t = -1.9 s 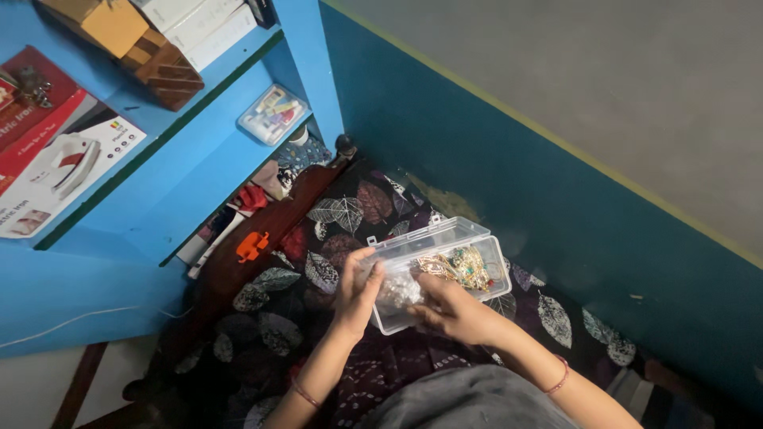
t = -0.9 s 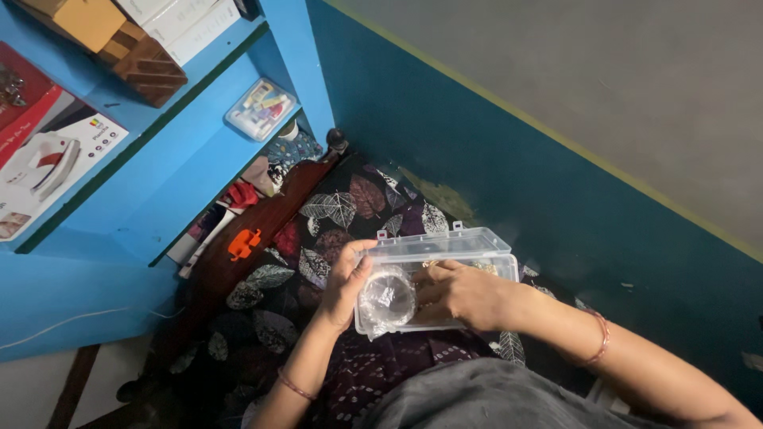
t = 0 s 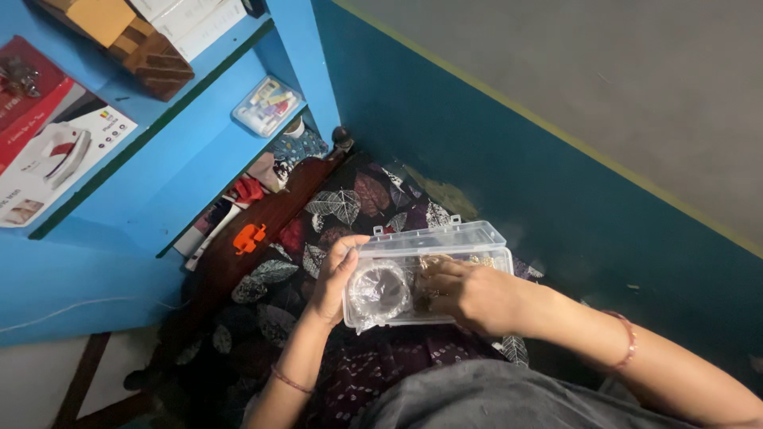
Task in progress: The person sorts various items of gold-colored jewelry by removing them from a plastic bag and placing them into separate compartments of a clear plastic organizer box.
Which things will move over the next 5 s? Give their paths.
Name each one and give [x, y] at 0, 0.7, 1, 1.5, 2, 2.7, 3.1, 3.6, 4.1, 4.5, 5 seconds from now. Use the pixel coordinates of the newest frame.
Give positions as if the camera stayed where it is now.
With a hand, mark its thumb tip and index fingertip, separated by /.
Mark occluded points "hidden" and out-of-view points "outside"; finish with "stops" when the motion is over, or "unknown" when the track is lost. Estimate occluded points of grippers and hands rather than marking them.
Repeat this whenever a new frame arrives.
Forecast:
clear plastic organizer box: [427, 275] [403, 268] [383, 266] [366, 268] [374, 270] [382, 271] [370, 264] [375, 268] [382, 272] [394, 278] [391, 281]
bangles in a clear plastic bag: [378, 292] [355, 287] [336, 280] [322, 281] [311, 274] [297, 271] [326, 275] [332, 280] [339, 284] stops
tangle of gold jewelry: [444, 274] [429, 260] [410, 262] [373, 265] [402, 267] [405, 275] [392, 268] [397, 269] [409, 272] stops
left hand: [354, 251]/[368, 240] [335, 245]/[343, 227] [314, 237]/[328, 222] [305, 237]/[317, 225] [312, 237]/[325, 228] [316, 237]/[329, 229] [309, 242]/[320, 228] [315, 247]/[325, 234] [319, 251]/[329, 238] [326, 254]/[335, 240] [322, 257]/[335, 242]
right hand: [458, 310]/[430, 301] [410, 300]/[386, 281] [407, 298]/[380, 284] [370, 308]/[349, 292] [339, 311]/[321, 294] [295, 302]/[283, 292] [396, 262]/[395, 249] [416, 269]/[418, 257] [443, 274]/[443, 266] [377, 303]/[374, 293] [383, 303]/[370, 290]

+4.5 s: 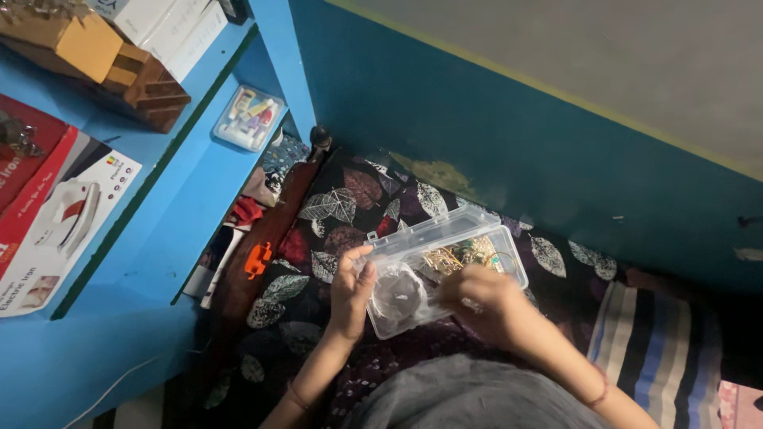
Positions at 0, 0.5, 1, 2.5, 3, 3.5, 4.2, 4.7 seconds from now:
clear plastic organizer box: [444, 272] [442, 276] [432, 274] [427, 259] [465, 250] [479, 242] [509, 242] [509, 240]
bangles in a clear plastic bag: [397, 294] [393, 297] [391, 298] [397, 285] [428, 278] [443, 268] [468, 265] [469, 267]
thin metal hoop: hidden hidden hidden [484, 236] [518, 217] [532, 240] hidden hidden
tangle of gold jewelry: [460, 259] [459, 257] [447, 255] [451, 249] [486, 240] [500, 230] [536, 235] [537, 231]
left hand: [371, 265]/[370, 248] [368, 270]/[371, 251] [366, 275]/[364, 255] [369, 264]/[362, 249] [399, 254]/[392, 241] [416, 246]/[409, 234] [438, 243]/[431, 228] [435, 240]/[432, 226]
right hand: [449, 301]/[445, 293] [452, 300]/[436, 290] [431, 283]/[439, 287] [484, 245]/[479, 241] [540, 213]/[530, 215] [538, 243]/[531, 238] [499, 294]/[479, 288] [492, 291]/[477, 272]

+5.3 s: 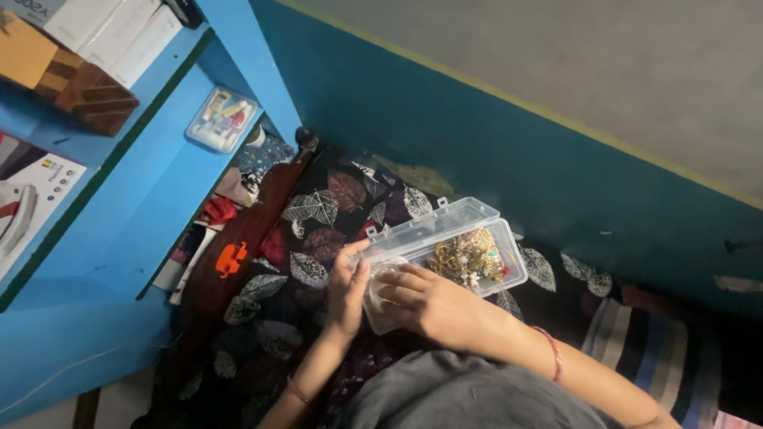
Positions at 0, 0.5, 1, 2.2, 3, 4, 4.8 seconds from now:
clear plastic organizer box: [441, 263] [427, 263] [424, 265] [432, 265] [421, 263] stops
small thin gold jewelry piece: hidden hidden hidden hidden [462, 254] [480, 224] [514, 250]
tangle of gold jewelry: [467, 259] [456, 256] [446, 258] [437, 272] [437, 264] [443, 258] [448, 253]
right hand: [409, 325]/[392, 310] [507, 255]/[499, 235] [470, 270]/[457, 257] [441, 255]/[434, 242] [478, 233]/[467, 237] [502, 209]/[493, 213] [545, 224]/[529, 226]

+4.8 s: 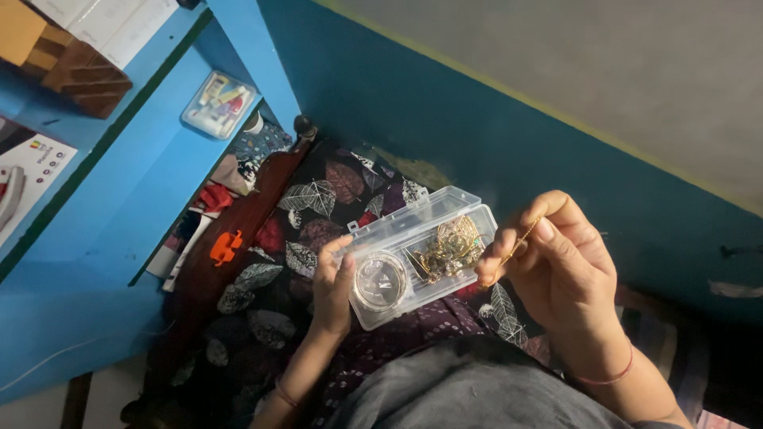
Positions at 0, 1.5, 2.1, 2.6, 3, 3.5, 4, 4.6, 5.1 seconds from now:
gold chain bracelet: hidden hidden hidden [441, 250] [449, 261] [469, 244] [449, 249] [465, 257] [505, 268]
tangle of gold jewelry: [447, 249] [436, 243] [455, 237] [431, 252] [431, 253] [429, 256] [424, 262] [432, 258] [451, 252]
right hand: [548, 222]/[531, 223] [428, 259]/[416, 250] [416, 256]/[410, 249] [433, 265]/[439, 255] [450, 265]/[457, 257] [490, 233]/[477, 224] [486, 233]/[459, 194] [479, 254]/[469, 197] [519, 265]/[503, 191]

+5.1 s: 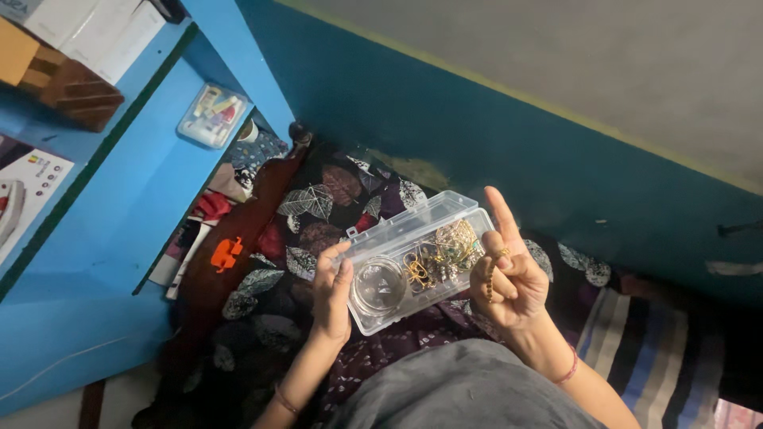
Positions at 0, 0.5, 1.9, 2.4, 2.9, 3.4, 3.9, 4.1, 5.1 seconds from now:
clear plastic organizer box: [417, 263] [448, 259] [496, 238] [493, 237] stops
bangles in a clear plastic bag: [378, 286] [411, 281] [460, 266] [456, 264] stops
gold chain bracelet: [492, 269] [495, 243] [539, 223] hidden hidden hidden hidden hidden hidden
tangle of gold jewelry: [442, 255] [465, 259] [512, 232] [513, 233] [514, 227] [505, 234] [513, 233] [516, 226] [508, 233]
left hand: [347, 263]/[348, 246] [380, 257]/[381, 240] [425, 247]/[421, 229] [424, 246]/[419, 228] stops
right hand: [505, 266]/[489, 193] [520, 249]/[513, 190] [552, 224]/[544, 220] [537, 223]/[528, 221] [539, 238]/[527, 231] [532, 238]/[527, 238] [525, 226]/[515, 215] [555, 218]/[549, 213] [530, 231]/[507, 223]

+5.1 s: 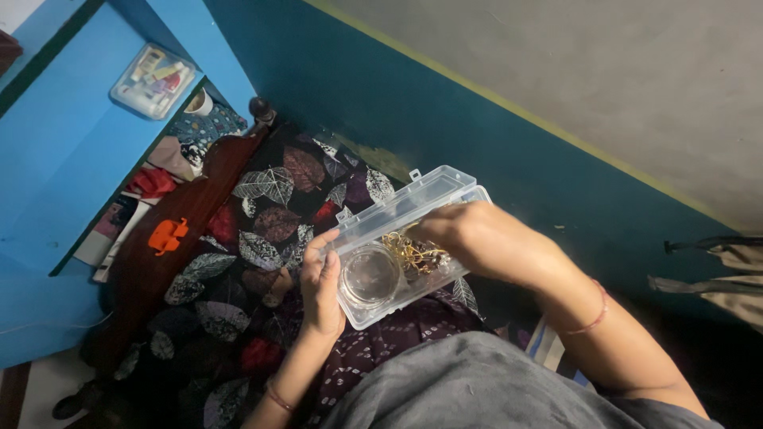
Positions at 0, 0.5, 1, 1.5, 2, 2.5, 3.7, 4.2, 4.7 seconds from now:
right hand: [439, 247]/[416, 236] [447, 245]/[443, 239] [438, 242]/[439, 231] [457, 238]/[441, 228] [451, 235]/[438, 226] [448, 234]/[433, 224] [443, 245]/[433, 232] [439, 240]/[433, 230] [440, 235]/[436, 229]

